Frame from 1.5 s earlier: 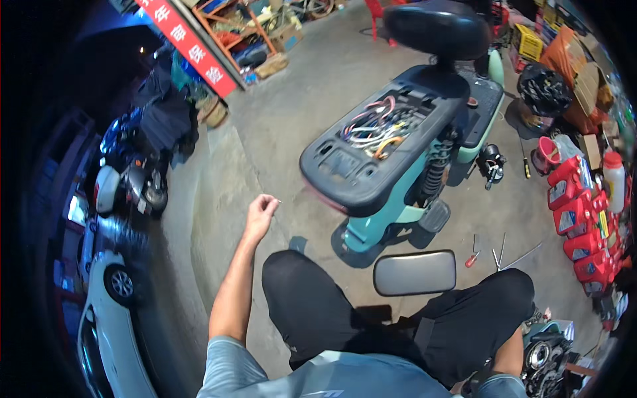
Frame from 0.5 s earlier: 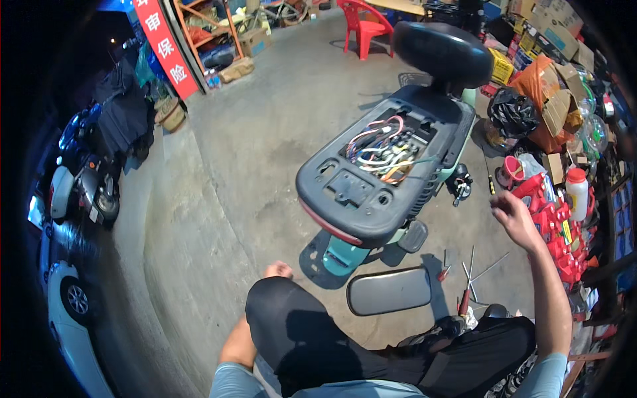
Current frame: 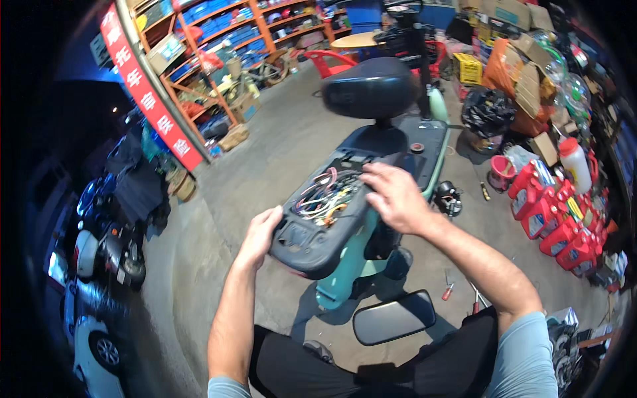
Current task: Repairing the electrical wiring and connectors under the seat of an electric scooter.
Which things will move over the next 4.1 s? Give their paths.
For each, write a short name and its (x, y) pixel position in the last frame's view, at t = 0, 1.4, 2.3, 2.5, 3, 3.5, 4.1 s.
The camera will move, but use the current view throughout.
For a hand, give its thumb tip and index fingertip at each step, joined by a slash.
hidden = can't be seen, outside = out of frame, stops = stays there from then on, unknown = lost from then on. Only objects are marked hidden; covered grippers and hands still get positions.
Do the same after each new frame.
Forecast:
left hand: (277, 210)/(288, 213) (254, 254)/(261, 246) (303, 209)/(306, 203) (318, 195)/(319, 191) (327, 183)/(328, 181) (314, 201)/(316, 195) (284, 233)/(287, 224)
right hand: (370, 197)/(368, 175) (338, 241)/(345, 236) (387, 180)/(388, 182) (398, 167)/(397, 169) (402, 156)/(402, 159) (394, 172)/(394, 176) (372, 204)/(373, 205)

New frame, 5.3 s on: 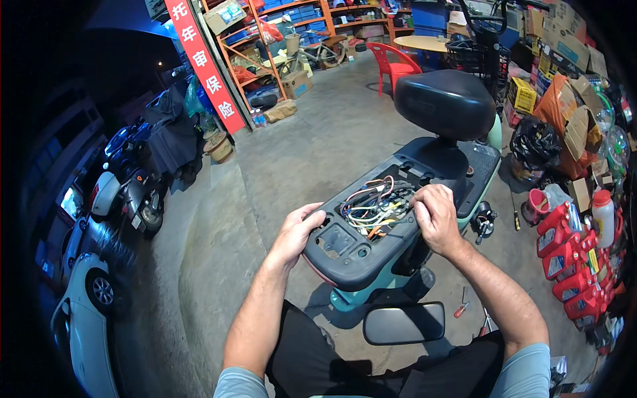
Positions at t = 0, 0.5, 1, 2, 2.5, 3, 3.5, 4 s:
left hand: (323, 212)/(327, 206) (320, 213)/(324, 206) (325, 209)/(325, 194) (342, 211)/(346, 203) (343, 213)/(346, 205) (339, 213)/(342, 207) (338, 212)/(341, 207) (346, 215)/(350, 208)
right hand: (417, 205)/(418, 205) (416, 204)/(416, 205) (415, 203)/(416, 204) (420, 184)/(414, 180) (406, 194)/(407, 185) stops

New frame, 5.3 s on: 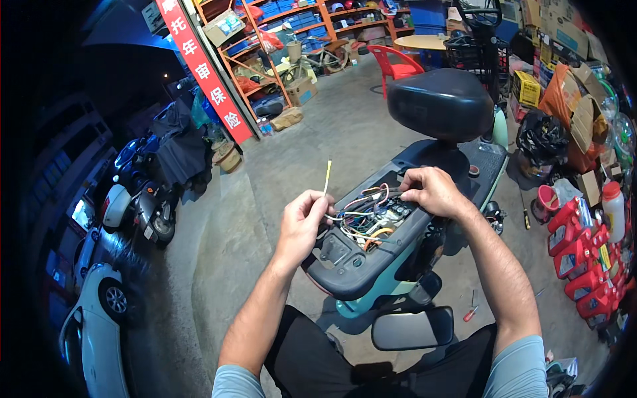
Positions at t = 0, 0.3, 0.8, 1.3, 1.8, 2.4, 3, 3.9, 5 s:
left hand: (325, 199)/(332, 205) (321, 198)/(325, 197) (318, 200)/(320, 199) (321, 202)/(323, 204) (323, 203)/(325, 204) (318, 204)/(318, 206) (318, 205)/(319, 207) (323, 206)/(324, 207) (388, 200)/(396, 188)
right hand: (403, 198)/(406, 191) (403, 197)/(404, 191) (412, 182)/(405, 176) (405, 200)/(403, 191) (406, 199)/(402, 194) (402, 200)/(399, 197) (401, 202)/(399, 199) (396, 197)/(396, 196) (423, 185)/(416, 183)

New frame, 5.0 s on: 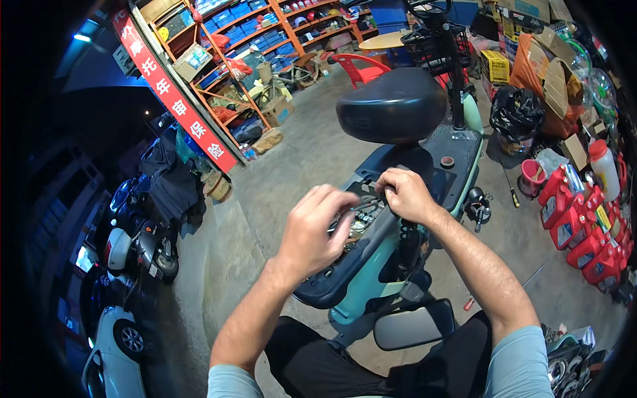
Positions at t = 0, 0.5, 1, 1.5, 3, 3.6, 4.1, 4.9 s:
left hand: (345, 212)/(349, 201) (355, 213)/(353, 205) (356, 214)/(353, 209) (357, 210)/(353, 204) (348, 197)/(341, 191) (343, 193)/(336, 188) (346, 191)/(344, 185) (271, 266)/(278, 263)
right hand: (389, 189)/(382, 189) (388, 188)/(381, 188) (388, 190)/(381, 189) (385, 190)/(380, 190) (478, 205)/(473, 201) (480, 224)/(476, 217) (483, 224)/(478, 217) (461, 235)/(461, 237)

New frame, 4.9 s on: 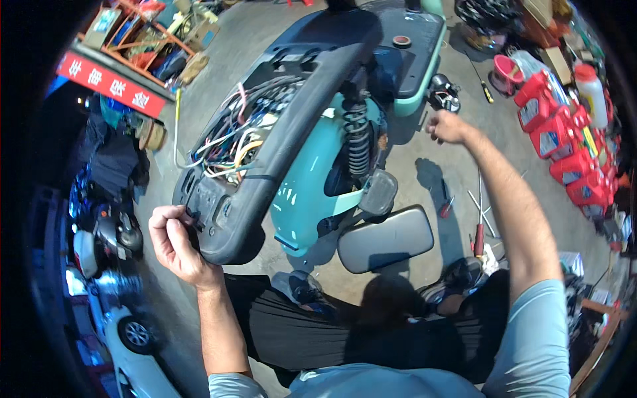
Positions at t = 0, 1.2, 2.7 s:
left hand: (173, 216)/(181, 210) (173, 237)/(181, 230) (172, 220)/(186, 208)
right hand: (431, 128)/(430, 131) (388, 149)/(384, 146) (392, 169)/(385, 171)

